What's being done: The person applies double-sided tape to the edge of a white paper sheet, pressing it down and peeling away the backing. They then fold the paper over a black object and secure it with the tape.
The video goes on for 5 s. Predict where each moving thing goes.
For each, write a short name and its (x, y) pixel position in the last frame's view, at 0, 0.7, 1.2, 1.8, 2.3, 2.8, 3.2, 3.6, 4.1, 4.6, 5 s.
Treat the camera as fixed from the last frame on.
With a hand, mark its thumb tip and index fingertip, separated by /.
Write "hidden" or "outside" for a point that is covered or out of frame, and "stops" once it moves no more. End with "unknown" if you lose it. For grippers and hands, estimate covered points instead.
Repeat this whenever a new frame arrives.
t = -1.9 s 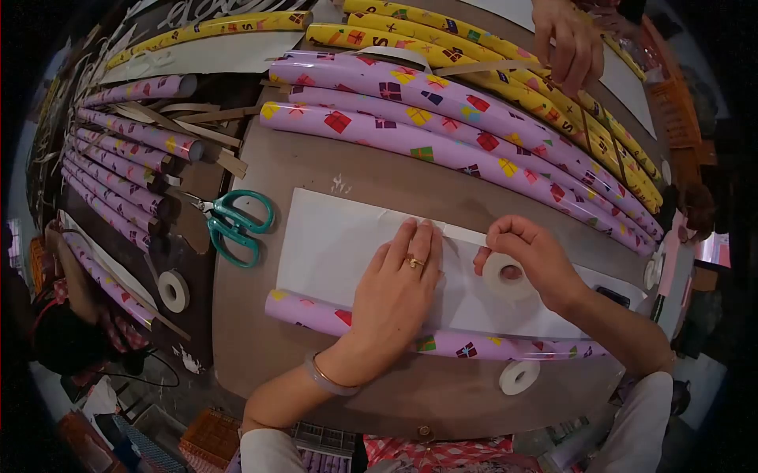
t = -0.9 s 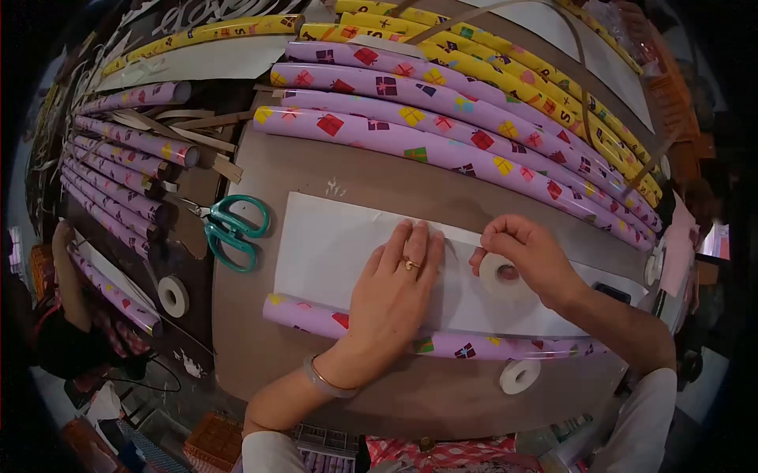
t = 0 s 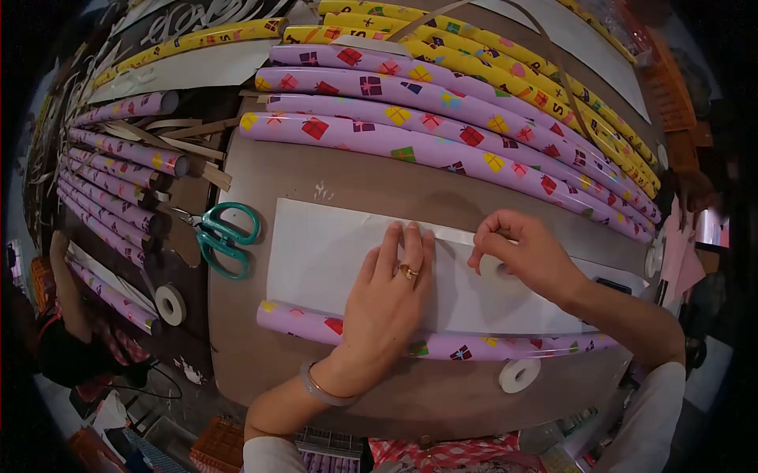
right hand: (480, 237)/(480, 248) (486, 240)/(487, 245) (496, 259)/(500, 229) (493, 262)/(483, 239) (486, 265)/(484, 242) (484, 261)/(484, 241) (485, 260)/(478, 240) (486, 260)/(478, 239) (486, 259)/(477, 238) (488, 260)/(481, 233) (505, 274)/(495, 241)

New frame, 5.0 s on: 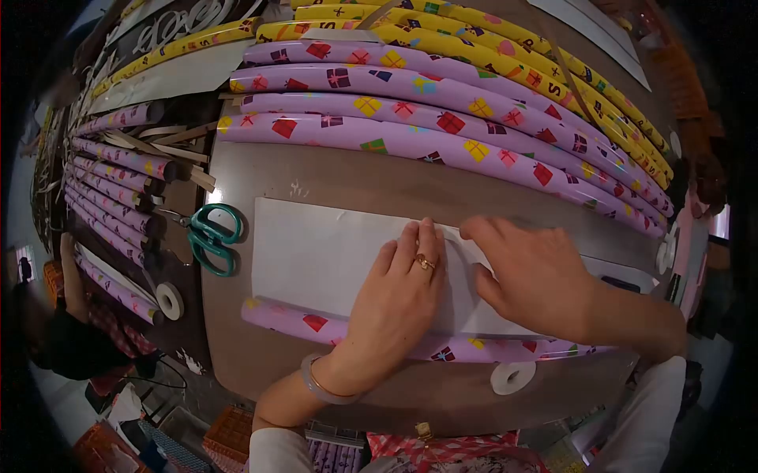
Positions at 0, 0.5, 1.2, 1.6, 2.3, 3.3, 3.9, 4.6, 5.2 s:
white double-sided tape roll: hidden (495, 247) (497, 244) (496, 243) (493, 240) hidden (517, 266) (519, 268) (519, 259)
left hand: (429, 276)/(434, 234) (432, 277)/(434, 233) (431, 275)/(443, 230) (429, 272)/(439, 228) (432, 275)/(442, 231) (439, 270)/(458, 226) (450, 274)/(464, 229) (444, 271)/(467, 228) (443, 268)/(471, 237)
right hand: (489, 274)/(478, 238) (505, 273)/(487, 250) (507, 276)/(486, 246) unknown

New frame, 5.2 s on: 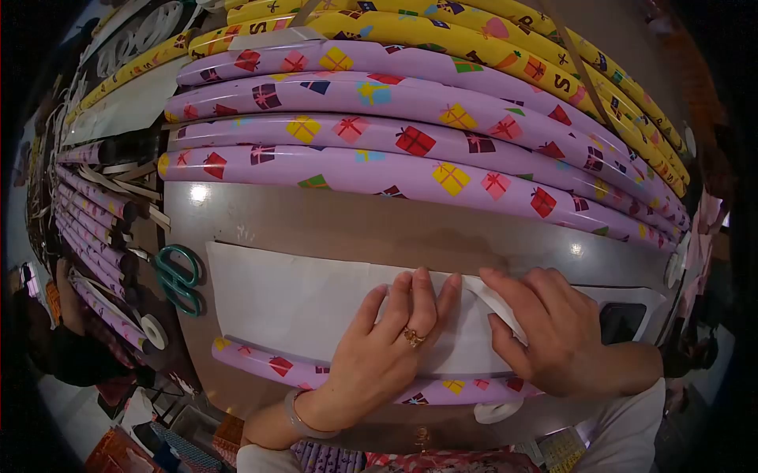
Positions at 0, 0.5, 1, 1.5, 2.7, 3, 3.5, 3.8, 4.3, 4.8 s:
white double-sided tape roll: (503, 313) (506, 322) (508, 322) (511, 318) (521, 317) (524, 319) (530, 315) (531, 313) (523, 319) (529, 313)
left hand: (415, 314)/(447, 280) (429, 325)/(446, 286) (433, 321)/(456, 279) (432, 324)/(453, 282) (455, 334)/(463, 281) (457, 331)/(470, 283) (452, 330)/(469, 283) (455, 331)/(470, 283) (462, 328)/(480, 284) (460, 329)/(484, 279)
right hand: (503, 324)/(492, 279) (506, 345)/(509, 285) (516, 349)/(515, 305) (517, 357)/(517, 305) (519, 341)/(528, 304) (522, 340)/(532, 302) (529, 338)/(541, 300) (531, 338)/(543, 298) (528, 347)/(533, 301) (535, 343)/(538, 288)

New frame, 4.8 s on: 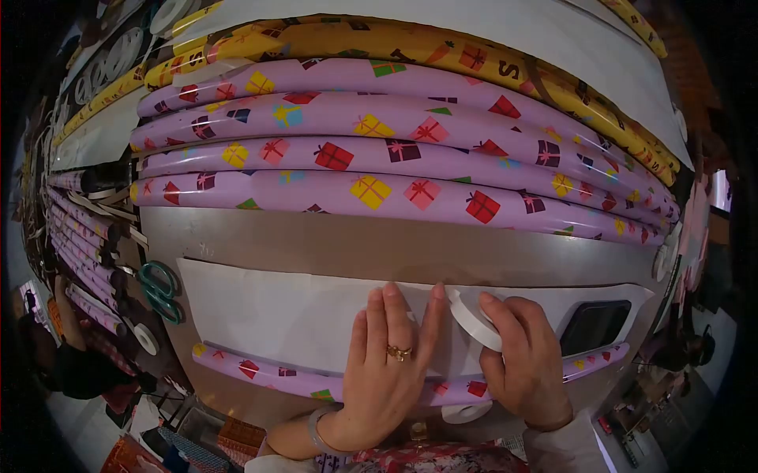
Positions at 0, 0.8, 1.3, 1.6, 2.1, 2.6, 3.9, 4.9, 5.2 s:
white double-sided tape roll: (478, 320) (485, 321) (481, 327) (476, 334) (483, 325) (488, 327) (500, 325) stops
left hand: (406, 335)/(427, 286) (415, 330)/(430, 290) (404, 332)/(430, 285) (406, 333)/(427, 284) (414, 346)/(421, 298) (430, 336)/(428, 287) (454, 334)/(442, 286) (454, 335)/(453, 289) (452, 335)/(455, 290)
right hand: (490, 350)/(483, 297) (492, 350)/(487, 295) (486, 361)/(481, 308) (477, 359)/(468, 308) (473, 337)/(466, 288) (481, 335)/(475, 292) (493, 338)/(493, 284) (497, 341)/(493, 290) (497, 341)/(494, 290)

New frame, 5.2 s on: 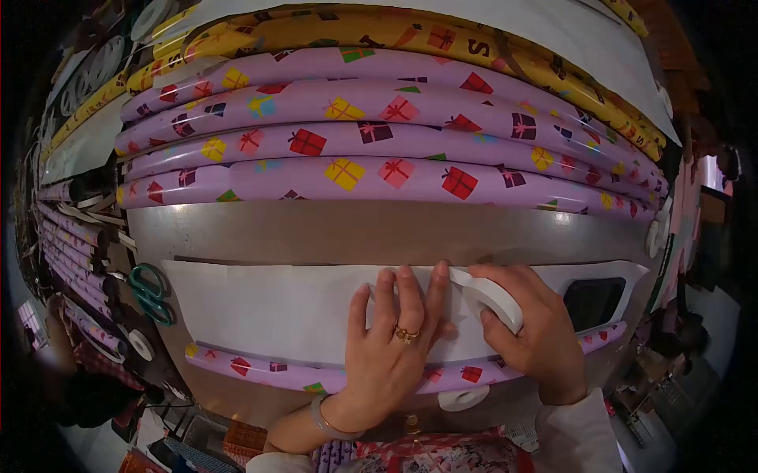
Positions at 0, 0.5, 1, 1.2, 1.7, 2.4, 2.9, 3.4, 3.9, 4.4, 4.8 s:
white double-sided tape roll: (493, 305) (496, 303) (504, 302) (507, 300) (510, 298) (511, 299) (514, 297) (514, 297) (512, 299) (505, 307) (505, 305)
left hand: (441, 319)/(439, 272) (445, 318)/(438, 272) (447, 318)/(439, 272) (446, 318)/(444, 273) (444, 316)/(447, 273) (441, 315)/(447, 273) (443, 314)/(446, 272) (442, 312)/(445, 272) (456, 316)/(448, 271) (451, 317)/(460, 269) (448, 321)/(457, 269)
right hand: (487, 322)/(479, 269) (495, 318)/(484, 269) (501, 314)/(487, 268) (505, 311)/(490, 271) (508, 308)/(490, 269) (511, 309)/(492, 271) (515, 303)/(493, 270) (512, 304)/(493, 271) (511, 305)/(491, 271) (505, 314)/(493, 267) (498, 330)/(500, 267)

